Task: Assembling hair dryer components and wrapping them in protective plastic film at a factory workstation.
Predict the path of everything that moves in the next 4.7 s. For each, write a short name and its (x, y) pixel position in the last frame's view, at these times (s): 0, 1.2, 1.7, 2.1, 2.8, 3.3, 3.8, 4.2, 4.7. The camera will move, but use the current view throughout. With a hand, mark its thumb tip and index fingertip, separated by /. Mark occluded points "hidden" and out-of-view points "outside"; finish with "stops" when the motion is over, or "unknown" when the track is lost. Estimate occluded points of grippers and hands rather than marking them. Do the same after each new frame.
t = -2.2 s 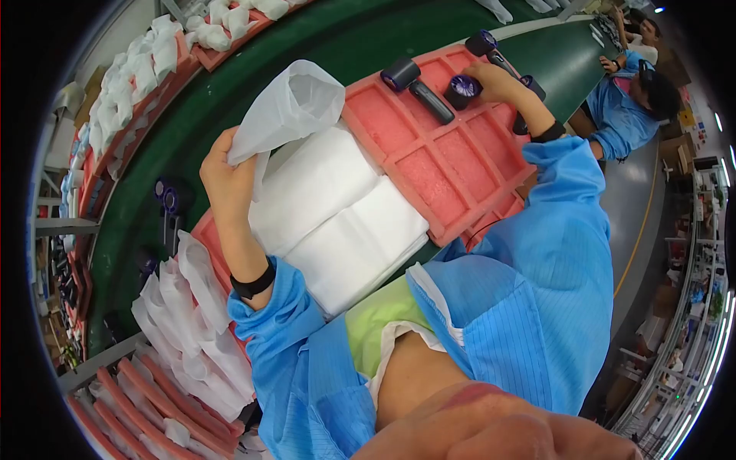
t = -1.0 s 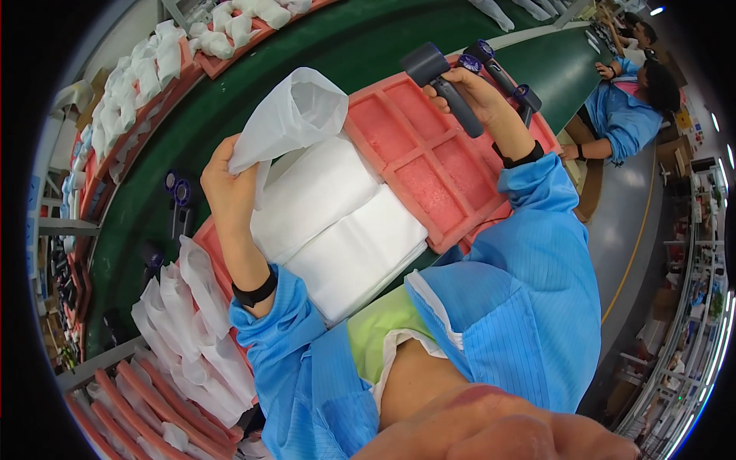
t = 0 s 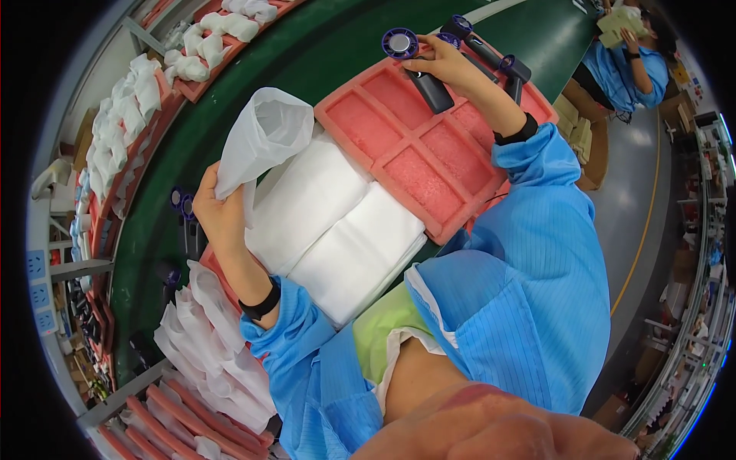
gray and purple hair dryer: (417, 69) (407, 106) (396, 114) (314, 192) (271, 228) (283, 219) (277, 202) (294, 203) (421, 62)
translucent white protective bag: (265, 138) (269, 135) (294, 228) (315, 243) (267, 259) (271, 255) (273, 244) (284, 229) (281, 217)
left hand: (239, 174)/(231, 160) (243, 174)/(234, 158) (260, 201)/(276, 162) (304, 180)/(286, 142) (278, 206)/(233, 150) (271, 199)/(233, 150) (267, 195)/(217, 141) (281, 186)/(248, 134) (243, 163)/(239, 149)
right hand: (402, 66)/(407, 39) (406, 80)/(388, 49) (409, 124)/(334, 106) (319, 187)/(311, 193) (333, 220)/(286, 207) (327, 163)/(295, 199) (320, 157)/(289, 211) (323, 203)/(313, 202) (416, 77)/(433, 71)

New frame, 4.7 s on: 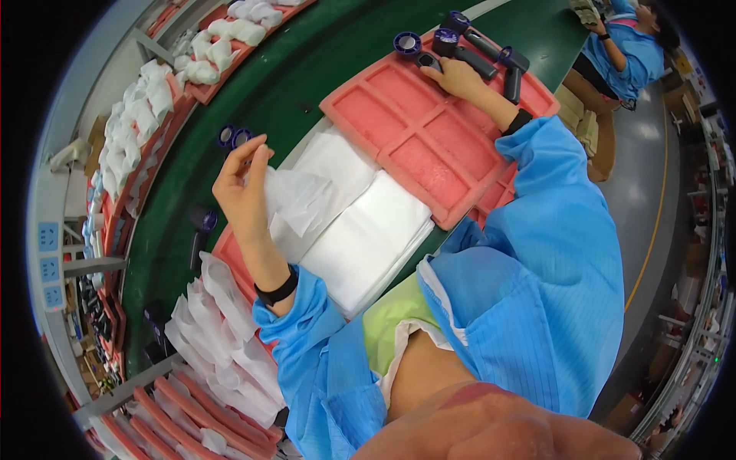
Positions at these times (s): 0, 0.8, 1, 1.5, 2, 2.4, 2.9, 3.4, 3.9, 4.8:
gray and purple hair dryer: (463, 53) (463, 53) (463, 53) (463, 53) (463, 53) (463, 53) (458, 44) (381, 129) (365, 147) (373, 138)
gray and purple hair dryer: (513, 71) (473, 74) (402, 100) (386, 110) (438, 102) (526, 78) stops
translucent white protective bag: (299, 199) (359, 214) (398, 233) (389, 231) (387, 224) (369, 221) (366, 217) (365, 196) (347, 203) (352, 202)
left hand: (263, 150)/(259, 137) (353, 160)/(346, 135) (409, 181)/(391, 134) (410, 192)/(393, 144) (407, 182)/(397, 153) (378, 166)/(376, 150) (371, 163)/(372, 150) (362, 151)/(320, 107) (363, 163)/(325, 122) (369, 162)/(332, 116)
right hand: (418, 71)/(434, 66) (447, 53)/(463, 23) (372, 77)/(388, 33) (363, 72)/(370, 38) (418, 97)/(423, 49) (516, 75)/(511, 57) (464, 64)/(467, 46) (386, 98)/(372, 147) (370, 105)/(362, 160) (378, 114)/(379, 160)

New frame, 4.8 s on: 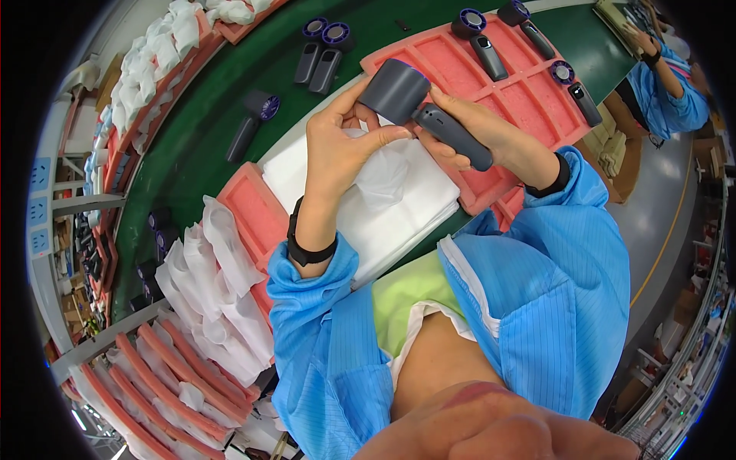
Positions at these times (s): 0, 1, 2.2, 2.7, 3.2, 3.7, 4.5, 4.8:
gray and purple hair dryer: (428, 114) (417, 115) (410, 89) (412, 83) (406, 86) (397, 96) (318, 59) (321, 65)
translucent white protective bag: (382, 175) (386, 192) (370, 185) (392, 205) (391, 205) (380, 221) (363, 213) (362, 184)
left hand: (409, 137)/(378, 78) (427, 154)/(398, 83) (386, 115)/(376, 91) (421, 154)/(417, 124) (420, 153)/(414, 124) (417, 168)/(418, 145) (367, 147)/(372, 121) (369, 132)/(354, 119)
right hand: (430, 88)/(419, 137) (442, 104)/(438, 88) (428, 79)/(392, 78) (441, 69)/(403, 54) (432, 81)/(403, 55) (406, 140)/(383, 76) (327, 48)/(313, 6) (324, 32)/(302, 18)

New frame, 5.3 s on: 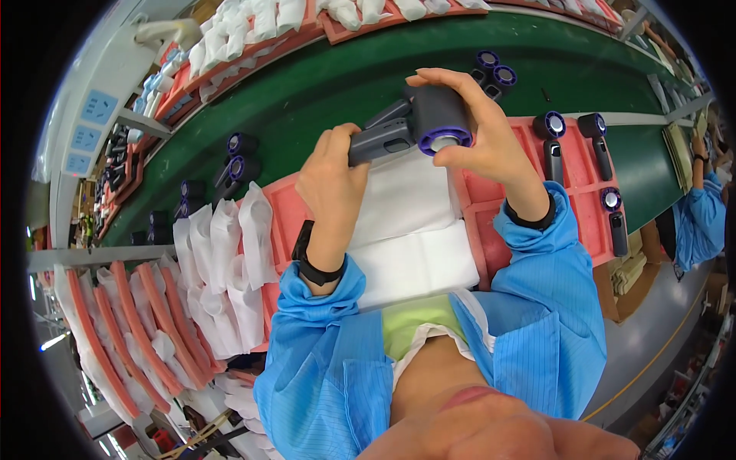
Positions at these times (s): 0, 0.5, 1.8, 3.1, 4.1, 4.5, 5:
gray and purple hair dryer: (499, 83) (499, 83) (499, 83) (499, 83) (499, 83) (360, 116) (453, 67)
gray and purple hair dryer: (484, 66) (484, 66) (484, 66) (504, 73) (361, 81) (342, 88) (342, 88)
translucent white protective bag: (374, 190) (355, 184) (415, 202) (376, 211) (404, 194) (414, 195) (384, 156)
left hand: (358, 154)/(355, 130) (333, 146)/(329, 124) (418, 164)/(390, 149) (393, 157)/(385, 157) (418, 164)/(413, 154) (395, 195)/(405, 163) (360, 152)/(358, 146)
right hand: (433, 145)/(421, 73) (414, 157)/(411, 62) (410, 138)/(393, 63) (500, 58)/(525, 49) (371, 71)/(393, 62) (397, 100)/(381, 89) (472, 71)/(463, 46)

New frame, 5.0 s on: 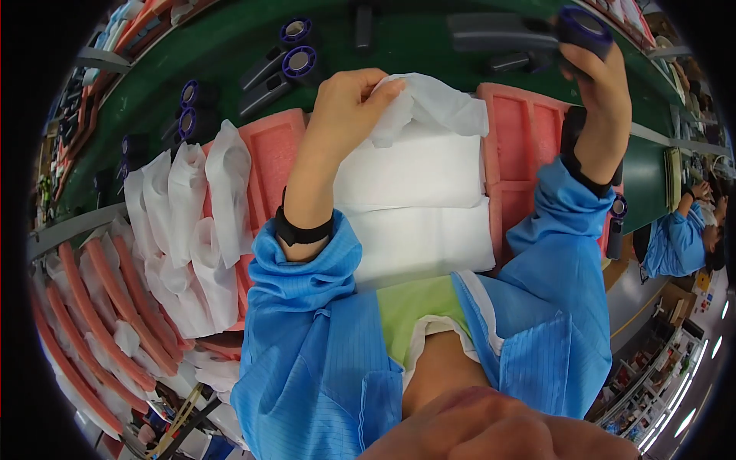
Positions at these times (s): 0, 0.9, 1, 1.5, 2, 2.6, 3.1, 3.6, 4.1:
gray and purple hair dryer: (535, 32) (580, 79) (578, 82) (564, 82) (500, 110) (562, 94) (593, 212) (621, 127) (526, 18)
translucent white protective bag: (428, 106) (456, 97) (457, 79) (372, 28) (319, 11) (468, 59) (473, 89) (470, 62) (520, 13)
left hand: (398, 94)/(393, 85) (448, 116)/(428, 112) (442, 101)/(425, 103) (404, 73)/(403, 56) (365, 44)/(354, 33) (465, 120)/(475, 95) (461, 153)/(450, 65) (437, 107)/(418, 93) (471, 144)/(460, 122)
right hand: (560, 46)/(552, 16) (585, 91)/(599, 48) (593, 100)/(605, 53) (533, 87)/(566, 40) (453, 99)/(489, 60) (446, 85)/(468, 17) (449, 121)/(443, 52) (433, 98)/(449, 56) (508, 32)/(516, 30)

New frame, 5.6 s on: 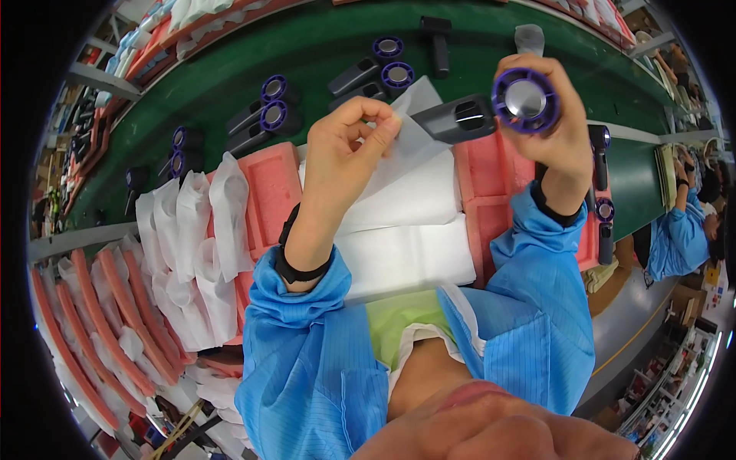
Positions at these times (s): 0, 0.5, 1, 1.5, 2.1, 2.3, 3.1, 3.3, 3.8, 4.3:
gray and purple hair dryer: (489, 113) (413, 120) (444, 93) (425, 91) (400, 114) (399, 123) hidden hidden hidden hidden
gray and purple hair dryer: (437, 40) (437, 40) (437, 40) (437, 40) (437, 40) (437, 40) (484, 46) (489, 53) (524, 79) (481, 113)
translucent white protective bag: (405, 138) (374, 107) (424, 90) (436, 82) (399, 112) (395, 121) hidden hidden hidden hidden
translucent white protective bag: hidden hidden hidden hidden hidden hidden (378, 176) (381, 176) (420, 179) (398, 149)
left hand: (400, 129)/(395, 126) (370, 114)/(373, 107) (436, 154)/(443, 111) (412, 160)/(371, 101) (402, 151)/(376, 137) (378, 122)/(354, 112) (441, 192)/(433, 172) (440, 190)/(438, 180) (430, 174)/(426, 168) (381, 119)/(380, 118)
right hand: (510, 119)/(508, 61) (415, 136)/(397, 81) (414, 120)/(443, 61) (413, 149)/(415, 109) (414, 168)/(409, 126) (437, 159)/(432, 121) (476, 37)/(476, 26) (477, 45)/(486, 38) (541, 91)/(550, 34) (506, 129)/(530, 66)

